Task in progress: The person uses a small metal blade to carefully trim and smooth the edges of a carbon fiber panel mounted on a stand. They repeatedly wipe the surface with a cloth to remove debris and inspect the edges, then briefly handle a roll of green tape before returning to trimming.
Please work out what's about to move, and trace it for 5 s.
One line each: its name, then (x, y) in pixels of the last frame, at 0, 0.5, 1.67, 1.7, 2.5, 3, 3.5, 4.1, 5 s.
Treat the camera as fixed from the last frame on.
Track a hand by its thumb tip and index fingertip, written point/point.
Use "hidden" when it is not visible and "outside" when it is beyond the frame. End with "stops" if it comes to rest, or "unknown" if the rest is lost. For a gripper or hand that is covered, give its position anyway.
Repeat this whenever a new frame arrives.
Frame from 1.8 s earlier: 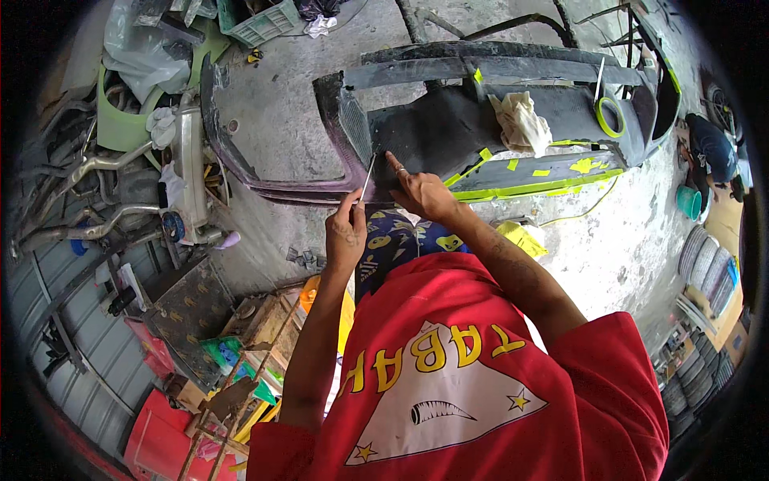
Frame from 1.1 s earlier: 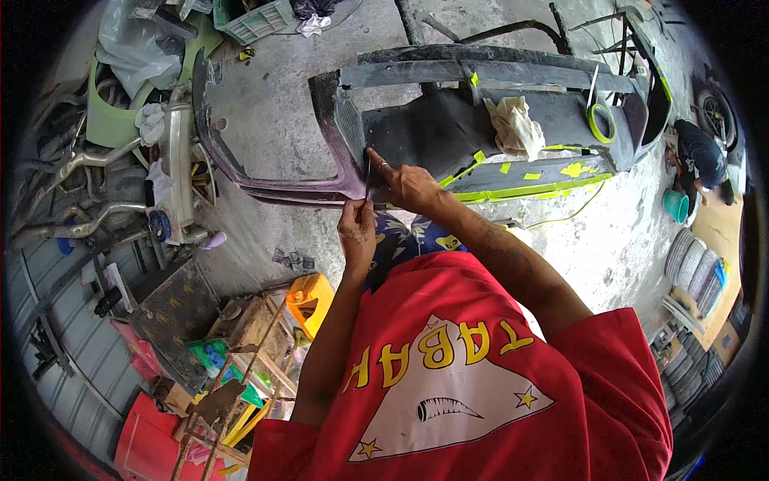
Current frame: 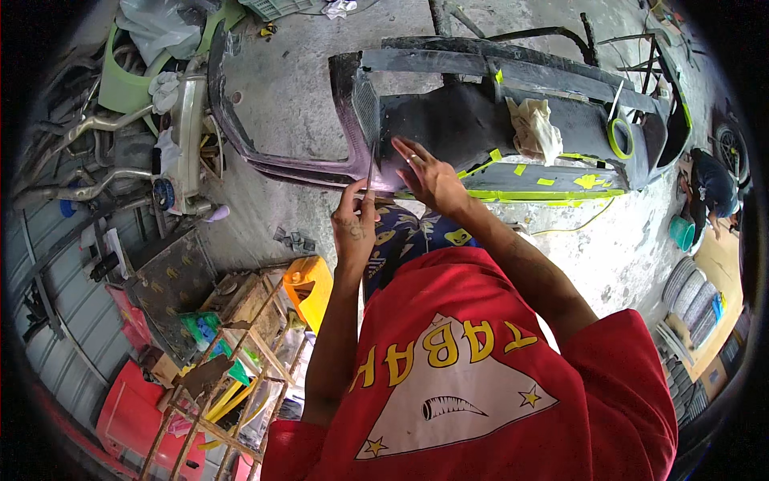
thin metal blade tool: (369, 176) (347, 190) (349, 204) (347, 204) (329, 191) (323, 199) (323, 199) (371, 171) (372, 162)
off-white cloth rag: (535, 130) (535, 130) (535, 130) (535, 130) (393, 107) (392, 133) (395, 175) (557, 115) (560, 122)
left hand: (372, 193)/(368, 181) (346, 213)/(342, 199) (348, 219)/(344, 206) (346, 220)/(341, 207) (328, 219)/(325, 207) (325, 225)/(320, 213) (326, 219)/(323, 207) (371, 186)/(368, 174) (368, 177)/(367, 167)
right hand: (399, 172)/(395, 141) (381, 182)/(380, 143) (425, 160)/(433, 145) (426, 158)/(434, 140) (394, 129)/(392, 109) (393, 156)/(390, 137) (410, 185)/(401, 171) (553, 127)/(565, 111) (415, 186)/(414, 164)

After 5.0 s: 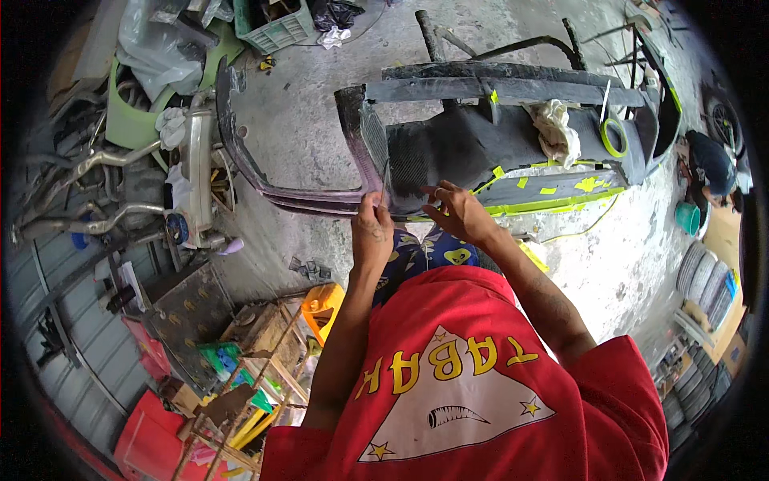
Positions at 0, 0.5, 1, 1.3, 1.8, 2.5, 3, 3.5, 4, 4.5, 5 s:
thin metal blade tool: (383, 189) (387, 188) (383, 182) (384, 174) (374, 184) (370, 205) (373, 199) (371, 193) stops
left hand: (381, 204)/(378, 194) (384, 202)/(382, 185) (380, 197)/(379, 179) (378, 191)/(380, 179) (369, 204)/(370, 185) (362, 221)/(364, 208) (360, 218)/(363, 205) (357, 214)/(360, 200) (361, 197)/(363, 191) (355, 203)/(356, 197) (357, 202)/(357, 195)
right hand: (425, 209)/(423, 188) (392, 207)/(396, 167) (398, 209)/(393, 166) (396, 208)/(392, 165) (401, 194)/(399, 158) (378, 221)/(385, 180) (377, 233)/(387, 187) (370, 234)/(383, 186) (365, 235)/(380, 186) stops

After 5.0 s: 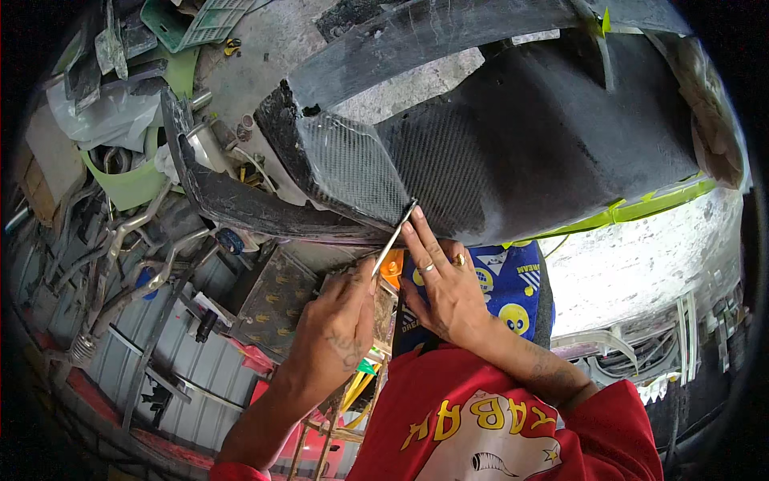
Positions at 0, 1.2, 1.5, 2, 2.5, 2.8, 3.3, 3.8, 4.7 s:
left hand: (372, 284)/(371, 259) (386, 301)/(388, 270) (388, 298)/(389, 266) (379, 294)/(380, 261) (381, 308)/(379, 273) (387, 301)/(384, 269) (382, 300)/(381, 265) (379, 297)/(380, 263) (366, 291)/(372, 255)
right hand: (410, 285)/(405, 224) (419, 284)/(420, 217) (422, 287)/(421, 221) (421, 284)/(422, 220) (441, 271)/(433, 236) (419, 272)/(412, 216) (419, 281)/(413, 219) (417, 283)/(412, 220) (413, 281)/(407, 220)

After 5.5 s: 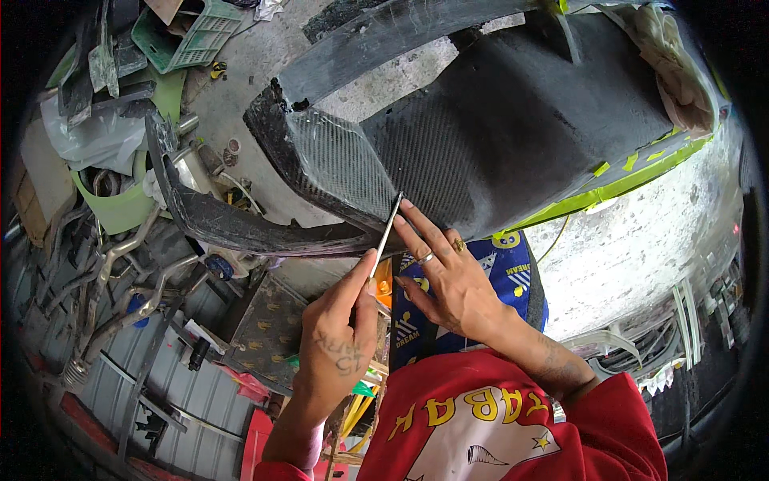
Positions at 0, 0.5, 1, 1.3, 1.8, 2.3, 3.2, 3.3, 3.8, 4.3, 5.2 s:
thin metal blade tool: (382, 243) (369, 242) (382, 245) (381, 242) (377, 239) (385, 233) (392, 240) (389, 242) (395, 244) (395, 235) (403, 247)
left hand: (368, 291)/(368, 255) (358, 298)/(355, 265) (370, 294)/(367, 261) (366, 290)/(366, 258) (359, 291)/(363, 256) (371, 283)/(373, 250) (382, 290)/(380, 260) (383, 293)/(379, 262) (388, 291)/(384, 259) (387, 287)/(380, 257) (404, 299)/(390, 261)
right hand: (409, 281)/(400, 216) (410, 274)/(402, 208) (413, 281)/(405, 219) (410, 286)/(404, 220) (407, 292)/(400, 221) (405, 292)/(402, 219) (418, 281)/(412, 215) (418, 280)/(412, 215) (417, 279)/(410, 216) (417, 280)/(409, 214) (452, 236)/(419, 185)

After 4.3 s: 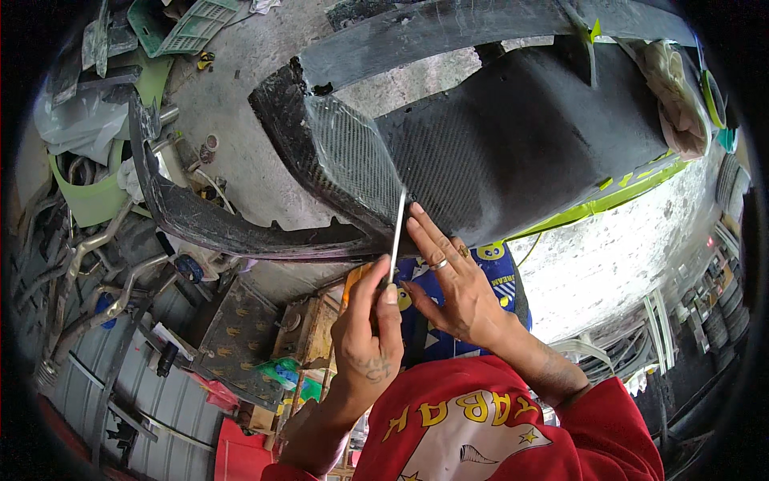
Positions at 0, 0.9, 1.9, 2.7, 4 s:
thin metal blade tool: (396, 239) (409, 252) (419, 243) hidden (421, 236)
left hand: (386, 294)/(380, 262) (407, 307)/(395, 266) (419, 296)/(411, 267) (431, 280)/(423, 255) (426, 284)/(416, 258)
right hand: (413, 287)/(414, 218) (451, 243)/(425, 189) (458, 254)/(434, 226) (463, 230)/(420, 196) (472, 255)/(434, 214)

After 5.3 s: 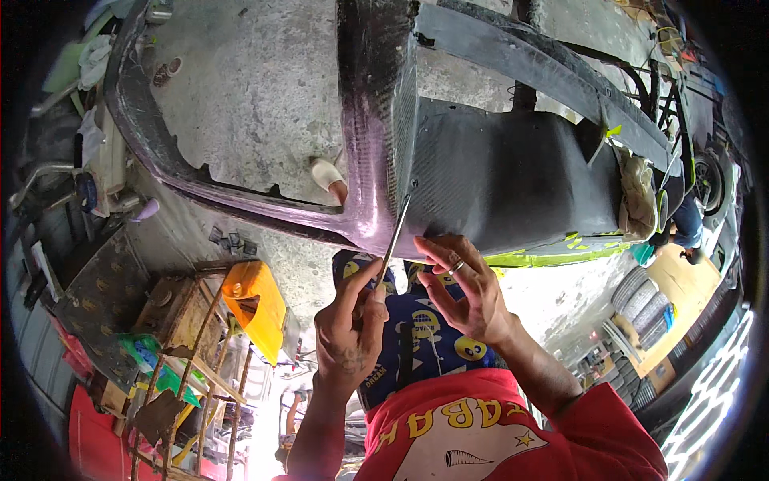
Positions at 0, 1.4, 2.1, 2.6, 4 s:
thin metal blade tool: (393, 240) (390, 243) (388, 241) (397, 237) (285, 273)
left hand: (377, 294)/(376, 263) (366, 293)/(370, 257) (362, 285)/(371, 250) (380, 282)/(380, 255) (297, 329)/(286, 296)
right hand: (424, 278)/(420, 239) (394, 285)/(412, 208) (397, 267)/(419, 186) (399, 270)/(423, 193) (645, 230)/(661, 217)

